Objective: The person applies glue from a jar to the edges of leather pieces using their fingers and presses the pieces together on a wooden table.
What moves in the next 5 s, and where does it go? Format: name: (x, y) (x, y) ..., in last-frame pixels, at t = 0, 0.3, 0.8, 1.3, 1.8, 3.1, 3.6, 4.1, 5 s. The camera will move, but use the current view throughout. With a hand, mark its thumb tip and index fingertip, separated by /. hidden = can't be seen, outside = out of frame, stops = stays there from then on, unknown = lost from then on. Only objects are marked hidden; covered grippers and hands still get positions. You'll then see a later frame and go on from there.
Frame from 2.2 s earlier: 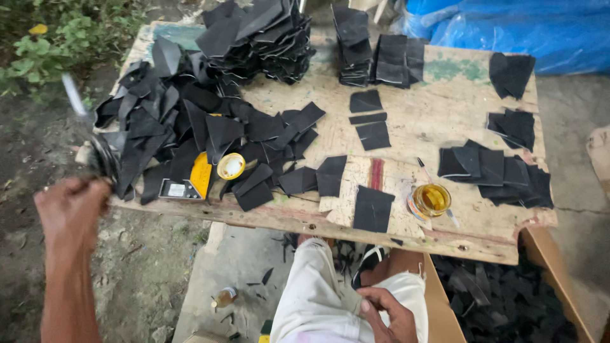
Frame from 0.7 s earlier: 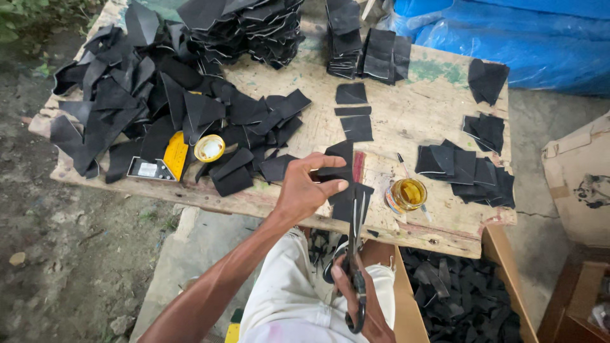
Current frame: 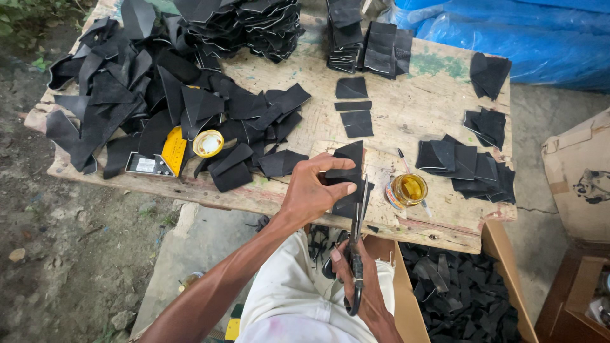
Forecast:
large black-handled scissors: (355, 243) (356, 245) (357, 246) (357, 247) (358, 249) (243, 151) stops
angular black leather piece: (349, 170) (350, 170) (351, 172) (351, 173) (346, 173) (214, 73) (355, 167) (353, 172) (358, 175)
left hand: (353, 188)/(352, 165) (354, 189)/(353, 166) (355, 191)/(353, 168) (354, 193)/(353, 170) (351, 194)/(349, 173) (222, 100)/(223, 87) (351, 156)/(353, 147) (348, 160)/(349, 152) (351, 161)/(353, 147)
right hand: (334, 251)/(340, 255) (338, 252)/(340, 259) (344, 257)/(343, 266) (345, 257)/(341, 270) (343, 256)/(337, 273) (359, 196)/(355, 191) (378, 285)/(378, 273) (336, 218)/(340, 195) (338, 218)/(344, 191)

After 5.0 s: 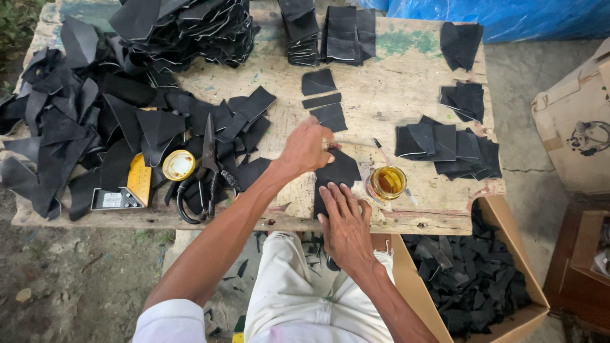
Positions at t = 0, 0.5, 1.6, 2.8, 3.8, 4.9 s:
angular black leather piece: (339, 169) (338, 160) (338, 160) (345, 164) (314, 208) (350, 225)
left hand: (331, 155)/(331, 140) (304, 208)/(309, 201) (300, 218)/(301, 203) (338, 163)/(340, 145) (286, 226)/(309, 195) (355, 240)/(356, 202)
right hand: (323, 217)/(326, 190) (308, 291)/(298, 269) (420, 221)/(418, 207) (418, 205)/(395, 190) (410, 205)/(394, 191) (373, 226)/(376, 192)

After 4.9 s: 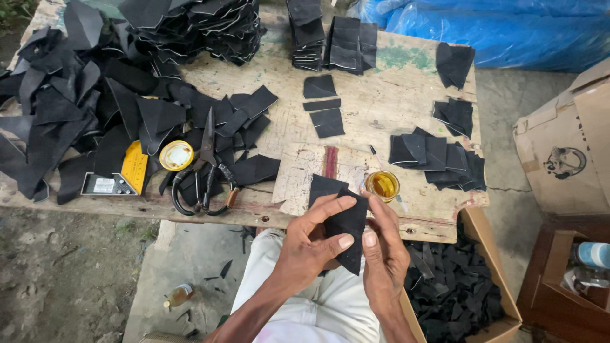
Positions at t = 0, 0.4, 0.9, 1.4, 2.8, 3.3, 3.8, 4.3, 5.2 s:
angular black leather piece: (347, 227) (347, 224) (351, 226) (342, 214) (329, 213) (339, 206) (335, 201) (333, 199) (368, 113)
left hand: (351, 241)/(352, 206) (350, 237)/(351, 201) (355, 239)/(357, 202) (348, 227)/(347, 191) (334, 226)/(333, 190) (343, 223)/(343, 185) (342, 219)/(338, 181) (342, 214)/(335, 178) (358, 116)/(355, 102)
right hand: (368, 229)/(371, 197) (366, 235)/(370, 205) (375, 232)/(375, 199) (363, 256)/(363, 229) (410, 207)/(394, 196) (359, 245)/(359, 217) (358, 250)/(355, 233) (354, 252)/(353, 221) (418, 212)/(401, 194)

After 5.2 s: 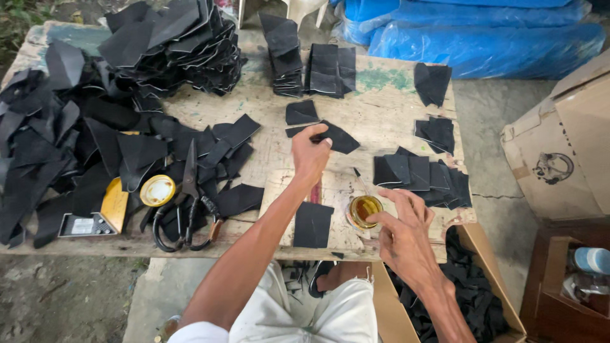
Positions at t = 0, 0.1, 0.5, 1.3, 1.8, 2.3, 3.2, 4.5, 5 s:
angular black leather piece: (337, 138) (346, 137) (352, 138) (353, 135) (357, 109) (358, 106) (332, 111) stops
narrow black leather strip: (315, 210) (315, 210) (315, 210) (315, 210) (315, 210) (315, 210) (309, 200) (324, 252) (321, 246)
left hand: (329, 140)/(326, 126) (335, 139)/(332, 127) (344, 143)/(340, 138) (342, 144)/(342, 138) (348, 101)/(345, 98) (350, 106)/(344, 101) (303, 210)/(301, 197) (322, 270)/(323, 231) (323, 263)/(321, 225)
right hand: (390, 238)/(370, 221) (389, 235)/(372, 219) (390, 231)/(371, 217) (397, 233)/(373, 218) (397, 237)/(369, 219) (388, 236)/(372, 217) (376, 236)/(367, 224) (342, 269)/(338, 239) (339, 282)/(336, 257)

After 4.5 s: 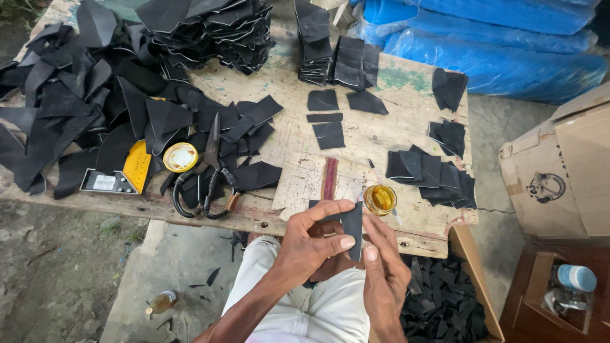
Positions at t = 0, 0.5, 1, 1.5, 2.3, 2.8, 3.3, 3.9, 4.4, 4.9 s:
narrow black leather strip: (353, 229) (349, 223) (349, 221) (347, 215) (346, 216) (344, 216) (335, 219) (342, 219) (340, 221) (339, 225)
left hand: (352, 244)/(353, 209) (352, 238)/(351, 204) (352, 237)/(348, 202) (349, 234)/(342, 195) (348, 234)/(341, 197) (347, 229)/(342, 198) (337, 221)/(328, 190) (337, 231)/(332, 208) (336, 235)/(343, 213) (335, 236)/(343, 216)
right hand: (370, 245)/(366, 219) (369, 255)/(365, 234) (365, 257)/(367, 241) (360, 267)/(362, 235) (375, 266)/(365, 241) (383, 232)/(380, 212) (400, 218)/(385, 206) (398, 221)/(386, 209) (387, 229)/(372, 198) (387, 228)/(379, 205)

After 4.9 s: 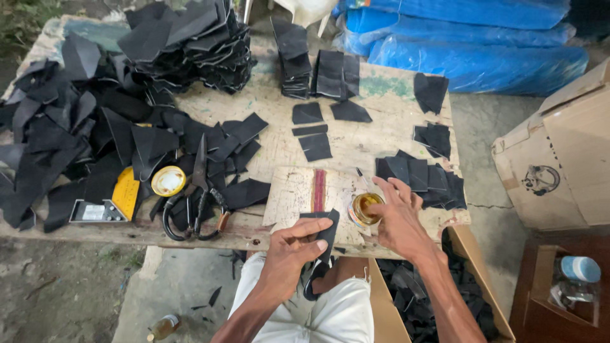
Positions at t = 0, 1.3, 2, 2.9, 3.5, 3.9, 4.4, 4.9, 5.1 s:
narrow black leather strip: (327, 234) (340, 234) (340, 235) (334, 223) (330, 221) (332, 223) (344, 238) (340, 204) (350, 135)
left hand: (324, 246)/(331, 225) (336, 248)/(343, 223) (337, 250)/(343, 225) (334, 240)/(333, 212) (331, 238)/(329, 210) (332, 239)/(331, 211) (340, 253)/(345, 226) (340, 219)/(338, 193) (343, 144)/(342, 109)
right hand: (377, 234)/(367, 211) (350, 247)/(355, 219) (355, 248)/(356, 221) (348, 270)/(354, 238) (336, 276)/(343, 245) (340, 268)/(344, 238) (362, 242)/(358, 210) (355, 283)/(354, 252) (388, 289)/(384, 266)

